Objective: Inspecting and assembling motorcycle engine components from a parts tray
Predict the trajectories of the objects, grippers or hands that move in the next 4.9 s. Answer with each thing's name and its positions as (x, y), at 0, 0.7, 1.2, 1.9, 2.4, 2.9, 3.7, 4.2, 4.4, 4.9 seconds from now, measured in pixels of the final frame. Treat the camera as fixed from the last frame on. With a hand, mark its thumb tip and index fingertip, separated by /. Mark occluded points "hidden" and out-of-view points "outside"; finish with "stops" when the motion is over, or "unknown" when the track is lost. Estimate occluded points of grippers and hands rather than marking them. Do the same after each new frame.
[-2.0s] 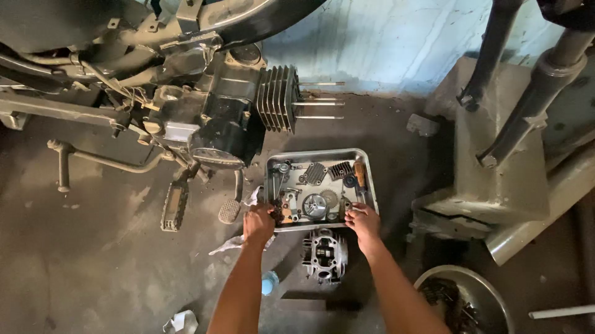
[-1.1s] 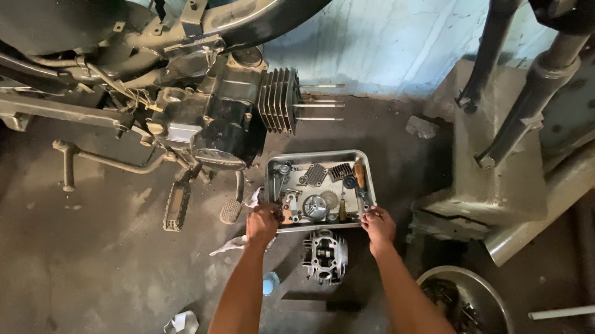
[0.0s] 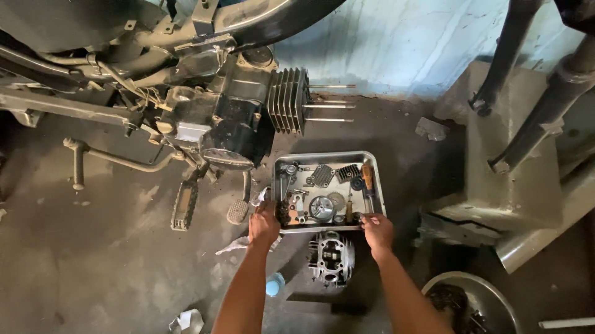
small metal rocker arm: hidden hidden hidden (300, 198) (322, 198) (336, 223) (332, 225) (325, 234) (325, 237) hidden
short steel rocker shaft: (370, 219) (358, 211) (349, 207) (355, 210) (352, 218) (354, 222) (356, 229) (349, 241) (342, 242) (337, 243)
left hand: (273, 218)/(275, 202) (303, 194)/(304, 183) (297, 192)/(301, 182) (292, 191)/(292, 175) (325, 195)/(318, 181) (338, 228)/(336, 208) (331, 227)/(330, 217) (327, 234)/(328, 231) (322, 238)/(323, 237) (327, 239)/(329, 240)
right hand: (364, 218)/(365, 215) (352, 211)/(352, 208) (345, 208)/(343, 207) (353, 211)/(354, 206) (362, 211)/(358, 205) (354, 222)/(358, 217) (350, 234)/(357, 219) (343, 250)/(349, 242) (338, 252)/(344, 253) (330, 250)/(336, 244)

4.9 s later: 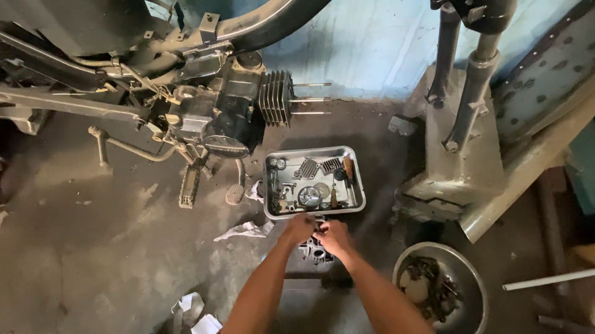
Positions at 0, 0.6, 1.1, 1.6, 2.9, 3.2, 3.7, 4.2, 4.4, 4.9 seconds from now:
short steel rocker shaft: (322, 228) (321, 228) (336, 226) (325, 253) (315, 262) (313, 262) hidden hidden hidden hidden
left hand: (313, 224)/(314, 226) (318, 224)/(316, 225) (316, 222)/(312, 225) (311, 236)/(311, 235) (317, 235)/(321, 232) stops
right hand: (315, 234)/(321, 230) (313, 233)/(319, 228) (333, 227)/(336, 228) (322, 255)/(326, 257) (314, 268)/(316, 255) (315, 258)/(311, 261) (318, 261)/(317, 253) (336, 245)/(336, 242) stops

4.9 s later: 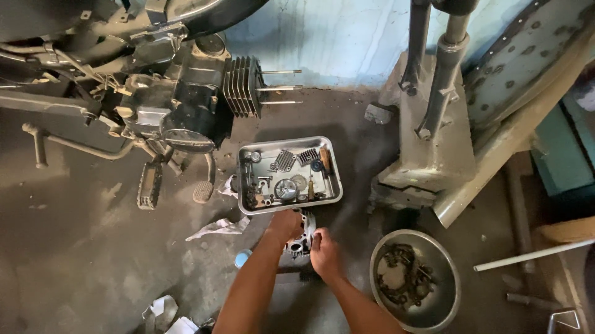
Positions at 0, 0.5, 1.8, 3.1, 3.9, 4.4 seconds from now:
left hand: (296, 232)/(293, 231) (296, 229)/(291, 228) (294, 227)/(290, 226) (296, 252)/(295, 228) stops
right hand: (316, 237)/(315, 235) (316, 237)/(315, 237) (291, 235)/(314, 213) (296, 231)/(303, 213) (298, 230)/(298, 229) (296, 233)/(310, 210)

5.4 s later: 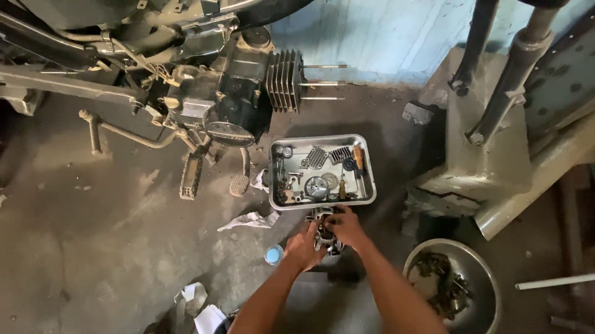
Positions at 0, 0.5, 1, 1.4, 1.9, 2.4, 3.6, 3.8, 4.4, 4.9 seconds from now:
left hand: (323, 250)/(316, 224) (317, 221)/(315, 217) (321, 219)/(320, 214) (317, 217)/(317, 216) (320, 214)/(321, 213) (311, 224)/(311, 217) (319, 220)/(316, 219) (317, 220)/(318, 215) (322, 222)/(325, 211) (322, 225)/(321, 219)

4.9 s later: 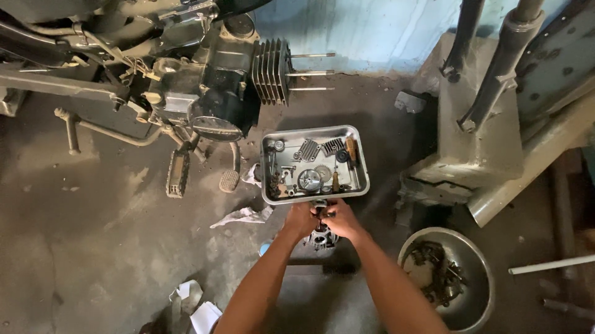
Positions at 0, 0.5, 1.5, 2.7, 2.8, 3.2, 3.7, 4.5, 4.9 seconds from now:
left hand: (317, 222)/(315, 215) (313, 225)/(313, 220) (316, 219)/(316, 209) (319, 244)/(316, 212) (319, 245)/(316, 210) (319, 246)/(318, 212) (321, 246)/(321, 218) (321, 233)/(319, 227) (320, 242)/(317, 227)
right hand: (319, 218)/(323, 209) (320, 218)/(321, 214) (321, 218)/(318, 213) (320, 214)/(320, 186) (323, 215)/(321, 210) (321, 212)/(319, 196) (324, 215)/(320, 212) (329, 208)/(324, 203) (357, 203)/(358, 202)

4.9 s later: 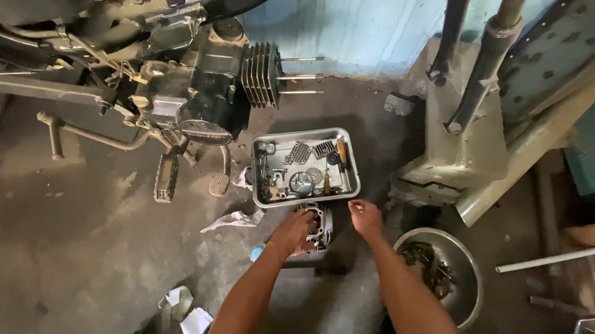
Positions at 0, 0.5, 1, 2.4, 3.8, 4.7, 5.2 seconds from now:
long steel bolt: hidden hidden hidden (275, 170) (329, 204) (335, 230) (335, 229)
right hand: (349, 205)/(350, 204) (339, 198)/(341, 197) (313, 196)/(308, 195) (285, 174)/(278, 166) (334, 209)/(334, 202) (338, 234)/(337, 229) (338, 231)/(337, 227)

